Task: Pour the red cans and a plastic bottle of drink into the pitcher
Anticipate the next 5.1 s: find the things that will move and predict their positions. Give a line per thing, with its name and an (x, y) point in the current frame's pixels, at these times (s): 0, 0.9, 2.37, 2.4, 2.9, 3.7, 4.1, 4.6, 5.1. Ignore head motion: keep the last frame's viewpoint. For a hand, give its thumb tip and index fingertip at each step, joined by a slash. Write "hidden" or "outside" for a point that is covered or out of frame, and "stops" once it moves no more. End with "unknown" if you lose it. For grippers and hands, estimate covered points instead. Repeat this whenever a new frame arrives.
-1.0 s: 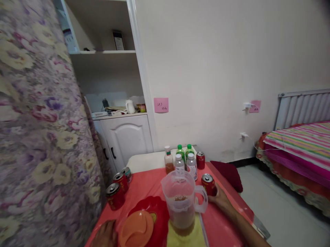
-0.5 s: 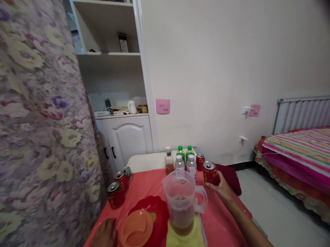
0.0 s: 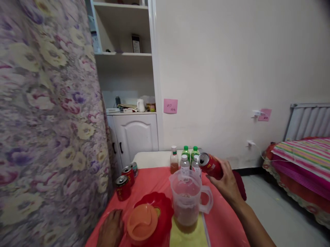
red drink can: (211, 165) (204, 170) (199, 173) (199, 173) (199, 172) (198, 168) stops
right hand: (210, 173)/(213, 157) (211, 178)/(206, 160) (209, 176)/(199, 161) (209, 176)/(199, 162) (209, 175)/(199, 160) (207, 169)/(197, 156) stops

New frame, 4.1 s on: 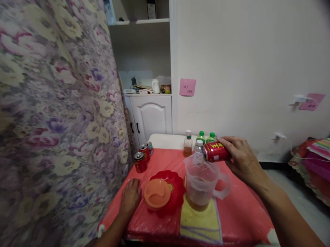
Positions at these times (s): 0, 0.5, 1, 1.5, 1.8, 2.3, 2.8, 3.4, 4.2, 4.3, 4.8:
red drink can: (216, 152) (214, 153) (215, 152) (214, 153) (213, 154) (214, 156) (216, 157) (216, 150) (210, 152) (209, 153) (204, 157)
right hand: (228, 154)/(217, 139) (226, 154)/(215, 141) (227, 153)/(216, 140) (226, 153)/(216, 141) (225, 153)/(214, 142) (225, 154)/(214, 144) (228, 154)/(216, 144) (229, 148)/(216, 138) (226, 149)/(206, 140) (225, 149)/(206, 141) (217, 152)/(199, 145)

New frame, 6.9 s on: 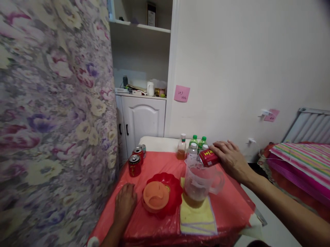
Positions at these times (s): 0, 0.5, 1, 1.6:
red drink can: (209, 158) (209, 159) (220, 156) (238, 156)
left hand: (132, 192)/(134, 186) (132, 192)/(134, 186) (131, 193)/(135, 188) (128, 199)/(130, 194)
right hand: (219, 155)/(209, 147) (219, 156)/(207, 148) (218, 163)/(220, 147) (235, 166)/(231, 156)

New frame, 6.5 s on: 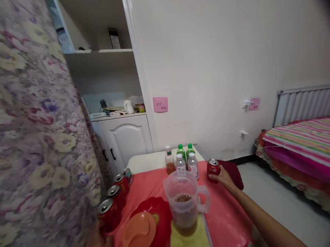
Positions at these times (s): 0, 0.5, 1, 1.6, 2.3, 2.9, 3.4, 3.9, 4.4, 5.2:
red drink can: (213, 171) (212, 194) (212, 196) (215, 184) (219, 174) (207, 164) (204, 170) (204, 169) (203, 172) (200, 175)
right hand: (211, 174)/(214, 167) (206, 203)/(211, 190) (211, 212)/(206, 191) (212, 195)/(216, 178) (213, 183)/(221, 166) (206, 175)/(208, 156) (209, 178)/(205, 160) (210, 178)/(205, 160) (214, 181)/(204, 161) (211, 181)/(199, 163)

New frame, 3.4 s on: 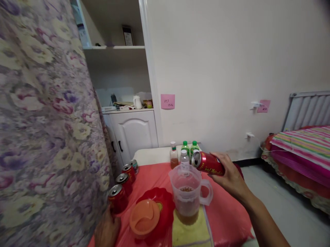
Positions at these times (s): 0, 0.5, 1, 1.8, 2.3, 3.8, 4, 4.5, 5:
red drink can: (208, 163) (208, 163) (207, 166) (204, 168) (204, 168) (202, 170) (202, 171) (202, 171) (204, 164)
right hand: (212, 172)/(210, 154) (214, 171)/(210, 154) (217, 175)/(209, 156) (215, 174)/(204, 157) (214, 174)/(204, 157) (214, 175)/(202, 158) (213, 175)/(201, 159) (213, 174)/(202, 159) (216, 166)/(204, 153)

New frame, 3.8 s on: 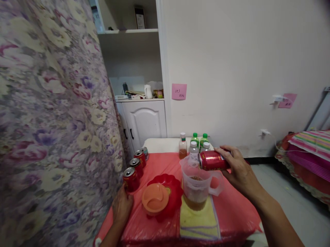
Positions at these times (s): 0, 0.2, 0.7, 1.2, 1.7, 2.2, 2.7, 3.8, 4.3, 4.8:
red drink can: (214, 161) (213, 161) (214, 162) (217, 154) (220, 149) (220, 149) (217, 150) (204, 158) (200, 160) (198, 159)
right hand: (226, 166)/(214, 149) (225, 167)/(214, 150) (225, 166)/(215, 150) (229, 158)/(218, 143) (232, 153)/(221, 137) (232, 151)/(221, 138) (231, 150)/(217, 139) (221, 153)/(203, 147) (217, 154)/(197, 149) (209, 153)/(192, 150)

